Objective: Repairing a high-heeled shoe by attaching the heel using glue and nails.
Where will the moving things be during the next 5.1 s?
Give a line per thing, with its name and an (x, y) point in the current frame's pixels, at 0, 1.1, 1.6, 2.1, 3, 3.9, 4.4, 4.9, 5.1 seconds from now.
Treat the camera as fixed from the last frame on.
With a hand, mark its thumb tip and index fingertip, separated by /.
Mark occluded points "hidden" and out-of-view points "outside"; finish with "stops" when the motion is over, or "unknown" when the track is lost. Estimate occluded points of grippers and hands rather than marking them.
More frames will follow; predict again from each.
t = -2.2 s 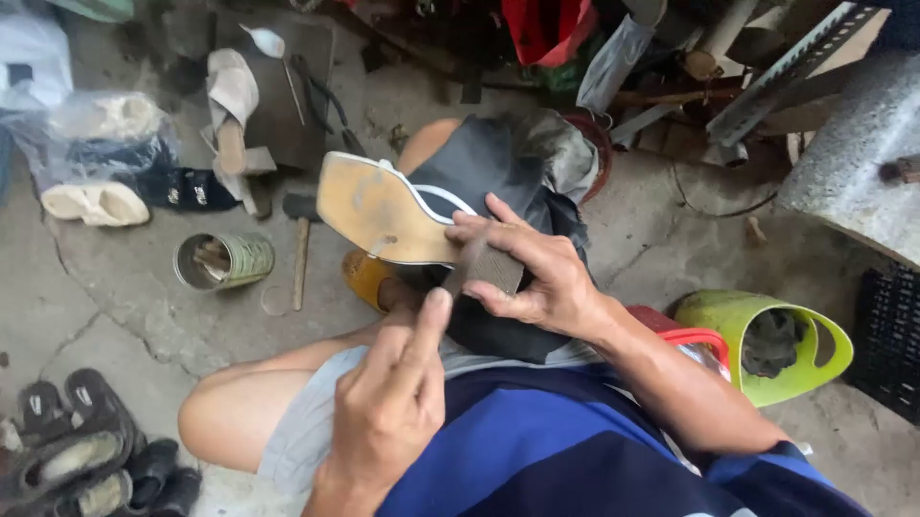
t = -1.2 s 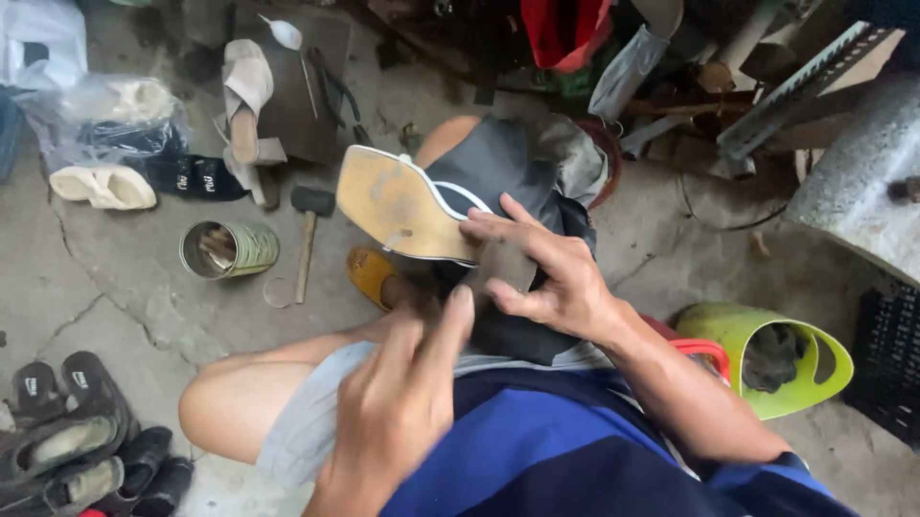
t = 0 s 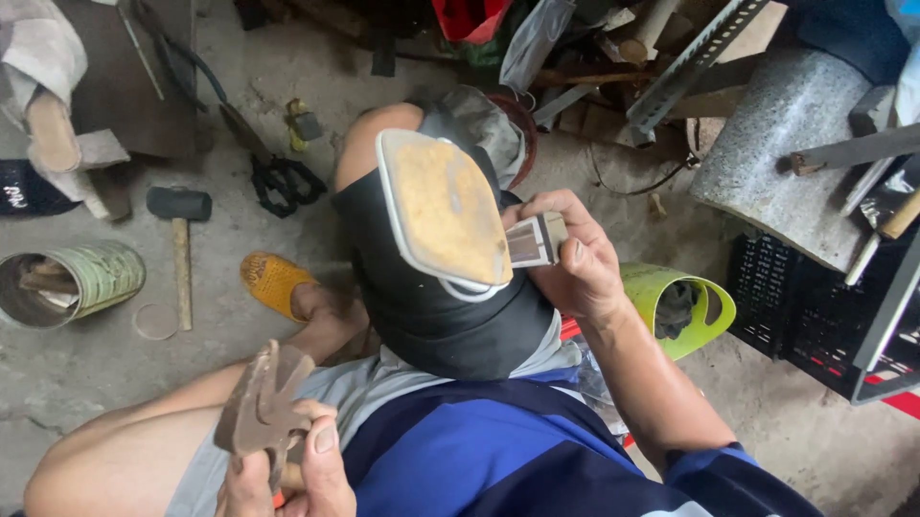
white strappy block-heel sandal: (453, 215) outside outside outside (517, 424) (566, 425) (468, 437) (449, 405) (429, 358)
red-handled cobbler's hammer pliers: (267, 409) outside hidden hidden (339, 421) (350, 419) (288, 396) (266, 373) (199, 281)
left hand: (306, 412)/(289, 422) outside/(310, 500) unknown
right hand: (566, 250)/(529, 214) (422, 514)/(353, 289) outside/(305, 384) (381, 494)/(383, 345) (472, 340)/(434, 264) (492, 355)/(419, 305) (466, 345)/(411, 291) (452, 323)/(430, 245) (455, 280)/(440, 201)

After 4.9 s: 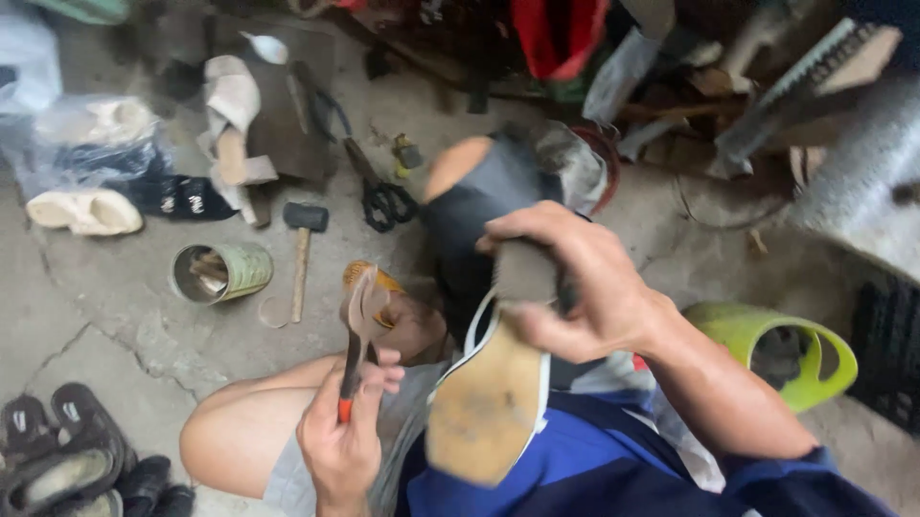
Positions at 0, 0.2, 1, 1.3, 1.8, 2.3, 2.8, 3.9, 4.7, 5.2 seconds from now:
white strappy block-heel sandal: (500, 366) (488, 329) (522, 254) (525, 249) (517, 229) (554, 367) (541, 354) (396, 195) (413, 198) (412, 197)
red-handled cobbler's hammer pliers: (356, 337) (313, 265) (305, 194) (303, 177) stops
dark-handled pliers: (319, 103) (319, 103) (319, 103) (329, 91) (296, 128) (446, 292) (456, 280) hidden hidden (402, 189)
left hand: (368, 372)/(385, 374) (333, 295)/(351, 306) (331, 146)/(314, 134) (357, 118)/(314, 102) (327, 146)/(316, 154) (441, 322)/(427, 303) (451, 304)/(422, 300) (459, 257)/(443, 210) (439, 219)/(429, 210) (415, 184)/(415, 202)
right hand: (509, 298)/(495, 229) (515, 265)/(508, 198) (539, 237)/(597, 176) (539, 240)/(595, 179) (498, 152)/(492, 99) (523, 278)/(496, 240) (523, 267)/(488, 239) (434, 141)/(458, 156) (438, 132)/(461, 139) (428, 126)/(448, 118)

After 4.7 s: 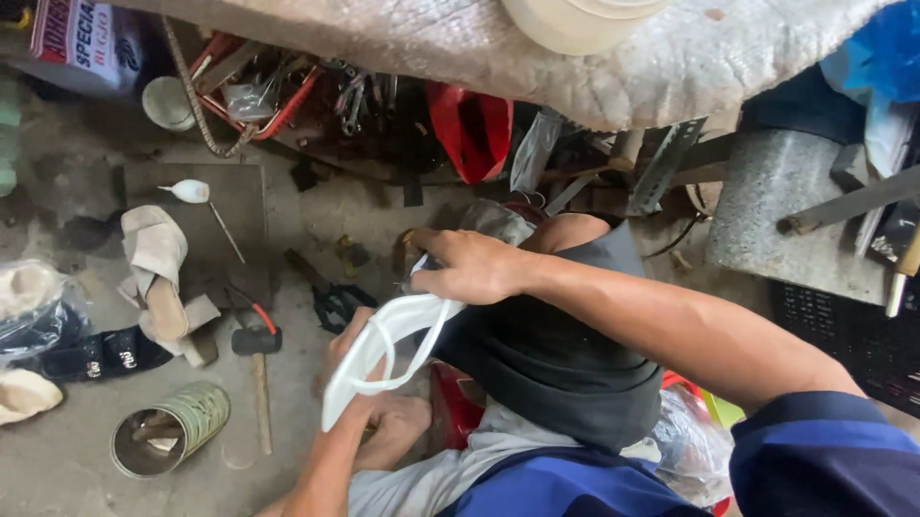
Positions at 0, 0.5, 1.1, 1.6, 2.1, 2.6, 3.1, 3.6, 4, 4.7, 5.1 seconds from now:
white strappy block-heel sandal: (385, 342) (387, 348) (342, 370) (230, 368) outside outside outside outside outside outside outside
dark-handled pliers: hidden (362, 313) (227, 284) (230, 287) (233, 290) stops
left hand: (407, 335)/(394, 326) (374, 302)/(376, 315) (273, 276)/(230, 287) (370, 442)/(294, 387) outside outside outside outside outside outside outside
right hand: (399, 281)/(416, 267) (390, 284)/(401, 257) (371, 275)/(349, 225) (360, 422)/(332, 345) outside outside outside outside outside outside outside

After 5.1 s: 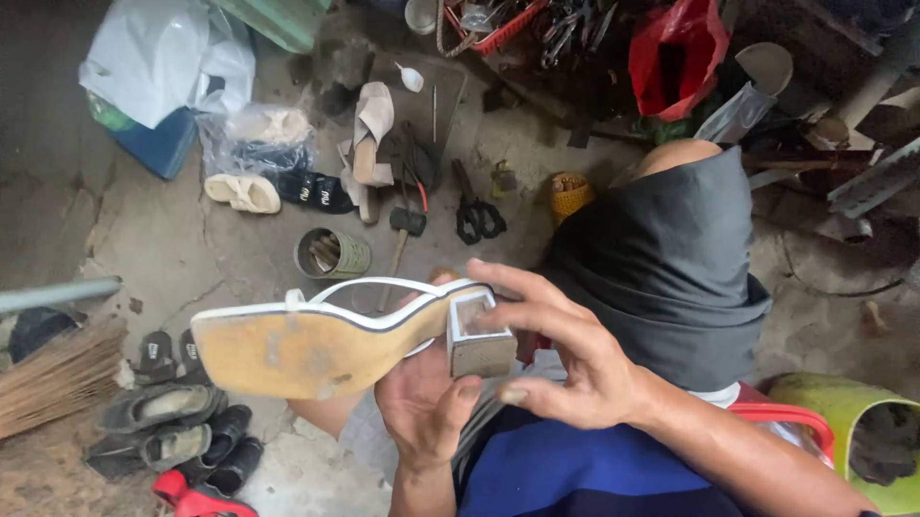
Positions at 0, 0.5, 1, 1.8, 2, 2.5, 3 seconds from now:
white strappy block-heel sandal: (352, 342) (610, 190) (616, 194) (599, 183) (600, 192) (618, 189) (626, 178)
red-handled cobbler's hammer pliers: (414, 184) (414, 184) (453, 204) (590, 276) (634, 259) (649, 278) (667, 325)
left hand: (473, 380)/(415, 299) (585, 283)/(594, 248) (427, 201)/(399, 185) (540, 342)/(542, 295) (591, 331)/(608, 286) (602, 347)/(618, 303) (619, 368)/(639, 323)
right hand: (508, 398)/(477, 322) (651, 275)/(684, 219) (639, 276)/(681, 229) (655, 260)/(656, 220) (655, 269)/(659, 231) (671, 261)/(674, 226) (677, 267)/(678, 221)

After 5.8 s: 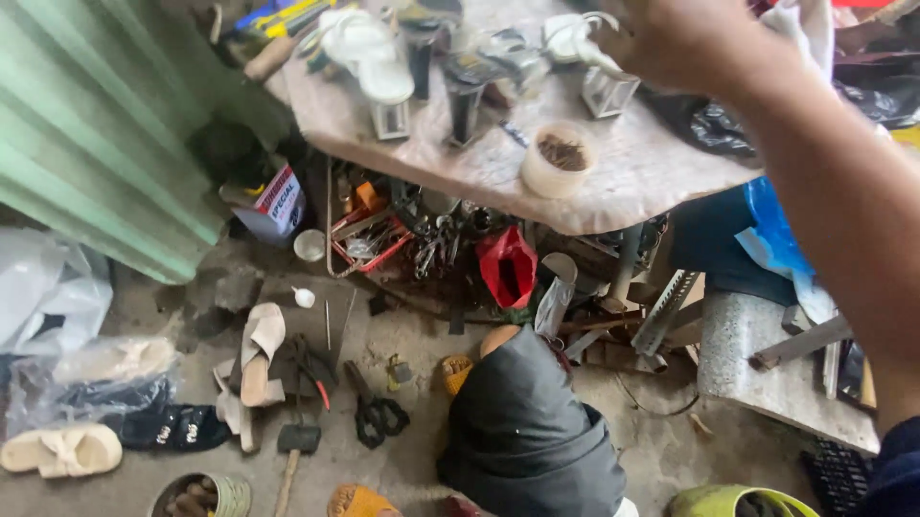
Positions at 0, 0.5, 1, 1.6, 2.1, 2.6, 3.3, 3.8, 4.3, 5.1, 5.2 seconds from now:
white strappy block-heel sandal: (592, 57) (603, 48) (392, 366) (411, 439) (455, 403) (463, 404) (453, 371) (472, 352) stops
plastic cup of nails: (558, 159) (558, 159) (558, 159) (558, 159) (558, 159) (553, 152) (467, 415) (467, 423) (463, 412) (474, 413) (474, 408)
right hand: (576, 49)/(597, 47) (636, 45)/(644, 49) (524, 348)/(496, 393) (530, 394)/(525, 382) (543, 188)/(592, 98) (534, 189)/(580, 96) (481, 458)/(489, 366) (482, 467)/(487, 377) (464, 446)/(485, 368) (479, 459)/(478, 368) (477, 456)/(479, 367)

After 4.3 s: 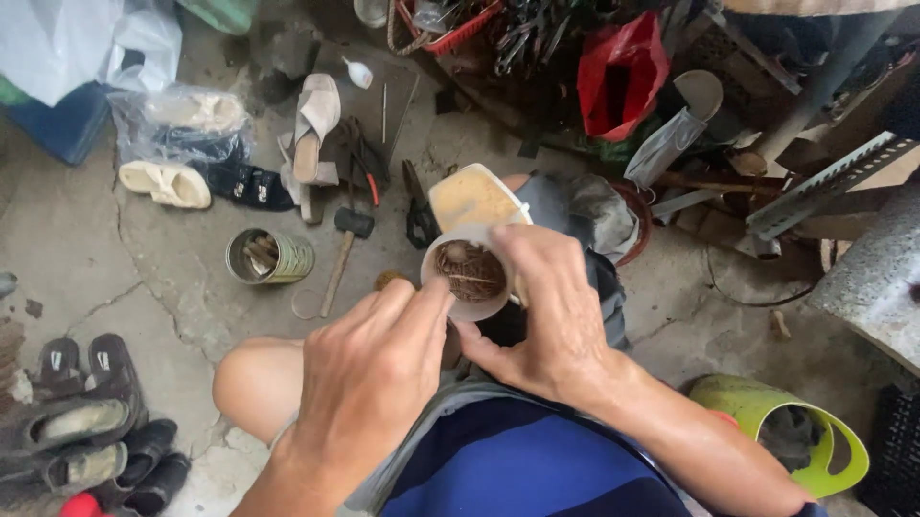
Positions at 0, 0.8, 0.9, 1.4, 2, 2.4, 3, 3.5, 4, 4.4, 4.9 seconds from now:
white strappy block-heel sandal: (477, 205) (477, 205) (477, 205) (477, 205) (477, 205) (477, 205) (477, 205) (477, 205) (477, 205) (477, 205) (501, 246)
plastic cup of nails: (467, 273) (478, 280) (480, 273) (480, 271) (481, 269) (480, 266) (479, 264) (512, 242) (574, 211) hidden hidden
left hand: (439, 300)/(440, 291) (435, 321)/(437, 234) (425, 307)/(428, 260) (458, 257)/(460, 259) (461, 252)/(462, 248) (462, 256)/(463, 248) (444, 266)/(456, 259) (482, 412)/(488, 407) (545, 412)/(554, 394) (519, 388)/(528, 379) (507, 352)/(507, 341)
right hand: (460, 308)/(504, 231) (468, 331)/(494, 229) (468, 327)/(498, 226) (460, 301)/(497, 229) (461, 302)/(504, 225) (460, 297)/(506, 223) (456, 300)/(505, 221) (476, 295)/(545, 198) (528, 252)/(608, 152) (694, 107)/(789, 40) (534, 357)/(557, 305)

